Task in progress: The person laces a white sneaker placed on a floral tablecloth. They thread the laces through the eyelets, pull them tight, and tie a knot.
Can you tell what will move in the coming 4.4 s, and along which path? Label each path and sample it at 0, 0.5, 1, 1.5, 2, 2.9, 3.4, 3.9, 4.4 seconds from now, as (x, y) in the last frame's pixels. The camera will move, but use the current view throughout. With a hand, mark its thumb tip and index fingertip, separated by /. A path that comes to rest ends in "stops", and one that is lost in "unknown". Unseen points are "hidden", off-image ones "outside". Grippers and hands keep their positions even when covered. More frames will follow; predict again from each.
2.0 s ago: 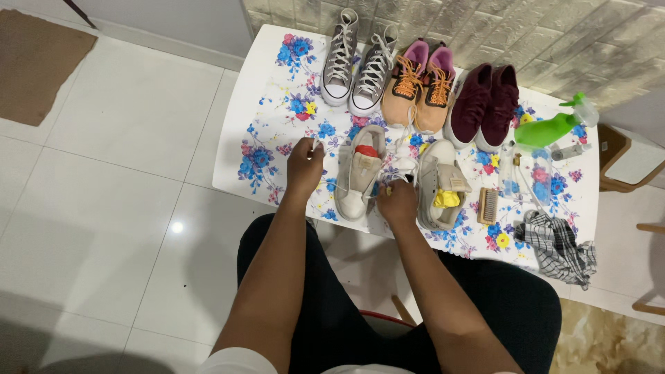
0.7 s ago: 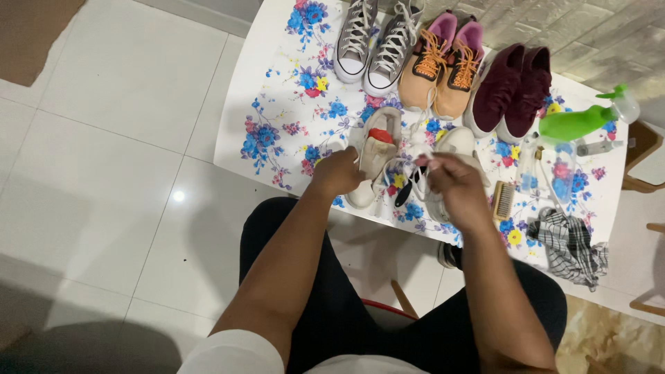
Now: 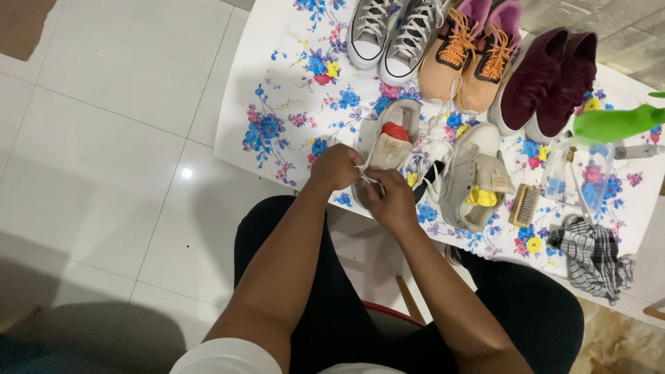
white shoelace: (367, 175) (366, 172) (365, 172) (365, 171) (361, 166) (355, 163) (365, 171) (356, 157) (368, 169)
left hand: (360, 170)/(363, 164) (363, 171)/(361, 162) (363, 168)/(360, 161) (361, 170)/(359, 162) (359, 165)/(358, 160) (320, 135)/(313, 121) (361, 162)/(358, 165) (312, 111)/(318, 115) (364, 158)/(359, 160)
right hand: (363, 182)/(364, 173) (375, 177)/(374, 172) (373, 176)/(373, 174) (375, 176)/(374, 175) (370, 175)/(369, 171) (370, 182)/(371, 172) (394, 166)/(410, 159) (402, 164)/(403, 174) (400, 166)/(403, 175)

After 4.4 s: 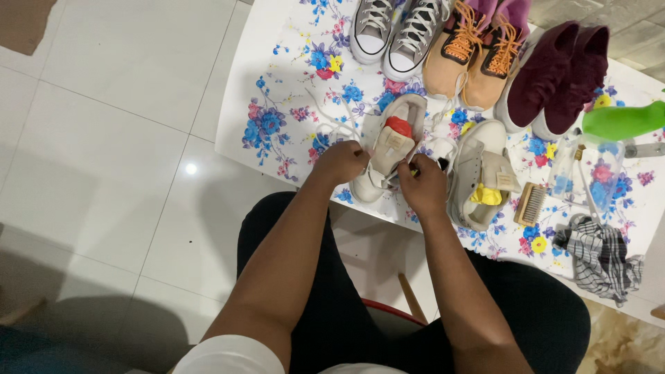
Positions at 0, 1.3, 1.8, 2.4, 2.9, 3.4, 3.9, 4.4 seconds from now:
white shoelace: (371, 166) (370, 167) (364, 152) (365, 170) (360, 162) (374, 158) (382, 130) (376, 174)
left hand: (367, 154)/(362, 157) (362, 151)/(362, 152) (320, 102)/(322, 103) (338, 153)/(321, 140) (342, 115)/(336, 120) (375, 142)/(377, 135) (324, 111)/(333, 108) (347, 137)/(343, 120)
right hand: (403, 163)/(407, 172) (408, 163)/(408, 173) (412, 163)/(415, 176) (410, 167)/(411, 178) (410, 165)/(412, 173) (424, 168)/(447, 146) (450, 155)/(437, 162) (398, 177)/(406, 176)

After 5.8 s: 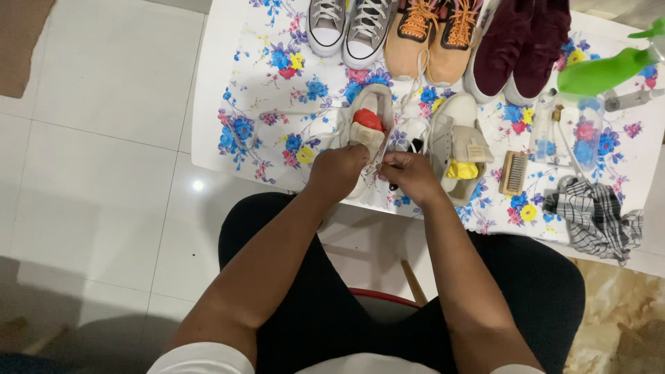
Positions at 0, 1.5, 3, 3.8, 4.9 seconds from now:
white shoelace: (377, 166) (373, 169) (382, 162) (375, 164) (401, 159)
left hand: (366, 160)/(360, 164) (367, 169)/(369, 169) (358, 179)/(366, 127) stops
right hand: (381, 169)/(378, 163) (375, 176)/(376, 164) (401, 156)/(404, 163) (392, 178)/(412, 168) (484, 135)/(470, 139)

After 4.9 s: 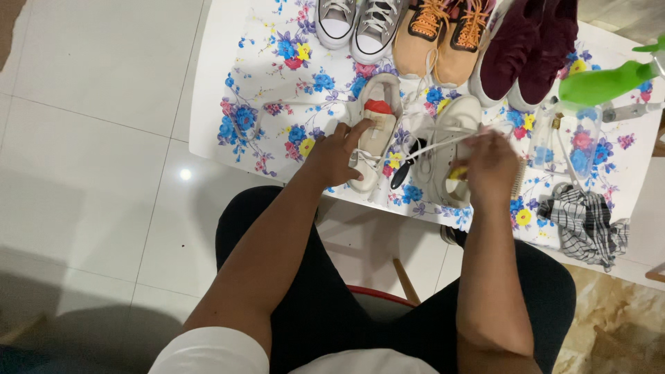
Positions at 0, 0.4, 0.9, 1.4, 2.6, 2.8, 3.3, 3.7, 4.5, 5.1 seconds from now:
white shoelace: (405, 156) (381, 160) (393, 156) (370, 158) (371, 158) (363, 158) (363, 158) (367, 158) (446, 160) (358, 149)
left hand: (360, 177)/(370, 121) (361, 177)/(372, 122) (361, 175)/(372, 120) (350, 148)/(348, 150) (348, 167)/(347, 139) (316, 153)/(298, 115) (255, 145)/(245, 138) (304, 133)/(291, 139) (332, 147)/(335, 144) (352, 148)/(351, 144)
right hand: (490, 136)/(475, 139) (388, 157)/(381, 165) (437, 139)/(435, 144) (361, 175)/(391, 157) (378, 170)/(385, 164) (386, 187)/(394, 169) (369, 201)/(375, 187) (399, 143)/(395, 148) (655, 159)/(662, 157) (369, 161)/(366, 151)

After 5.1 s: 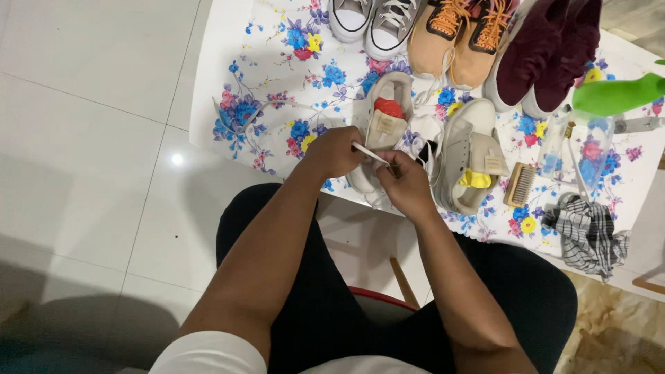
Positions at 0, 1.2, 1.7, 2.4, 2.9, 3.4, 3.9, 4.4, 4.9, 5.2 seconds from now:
white shoelace: (370, 154) (362, 158) (361, 155) (361, 150) stops
left hand: (362, 152)/(360, 146) (357, 148)/(359, 145) (354, 147)/(357, 148) (357, 143)/(356, 142) (357, 147)/(358, 144) (341, 133)/(345, 137) (341, 142)/(337, 148) (348, 130)/(347, 127) (348, 136)/(342, 144) (348, 130)/(347, 129)
right hand: (380, 167)/(377, 155) (369, 153)/(371, 150) (365, 149)/(367, 146) (364, 149)/(364, 145) (367, 152)/(366, 146) (374, 148)/(375, 144) (401, 139)/(396, 135) (393, 140)/(403, 142) stops

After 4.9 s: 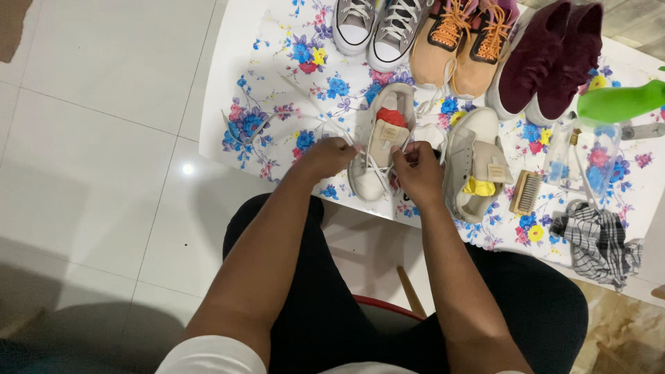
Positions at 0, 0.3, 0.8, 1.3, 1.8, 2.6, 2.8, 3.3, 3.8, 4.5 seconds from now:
white shoelace: (367, 159) (366, 157) (369, 162) (353, 145) (358, 151) (318, 131) (301, 125) (404, 143) (398, 165) (383, 162)
left hand: (353, 144)/(347, 152) (354, 138)/(352, 137) (356, 148)/(347, 155) (319, 112)/(319, 114) (342, 149)/(338, 151) (229, 74)/(227, 64) (185, 62)/(181, 55) (377, 154)/(395, 161) (394, 205)/(385, 209) (378, 178)/(371, 188)
right hand: (397, 148)/(405, 151) (397, 148)/(405, 152) (399, 149)/(404, 154) (396, 149)/(404, 153) (394, 148)/(404, 153) (394, 149)/(406, 156) (394, 150)/(410, 143) (417, 147)/(414, 135) (398, 146)/(390, 141) (376, 179)/(381, 142)

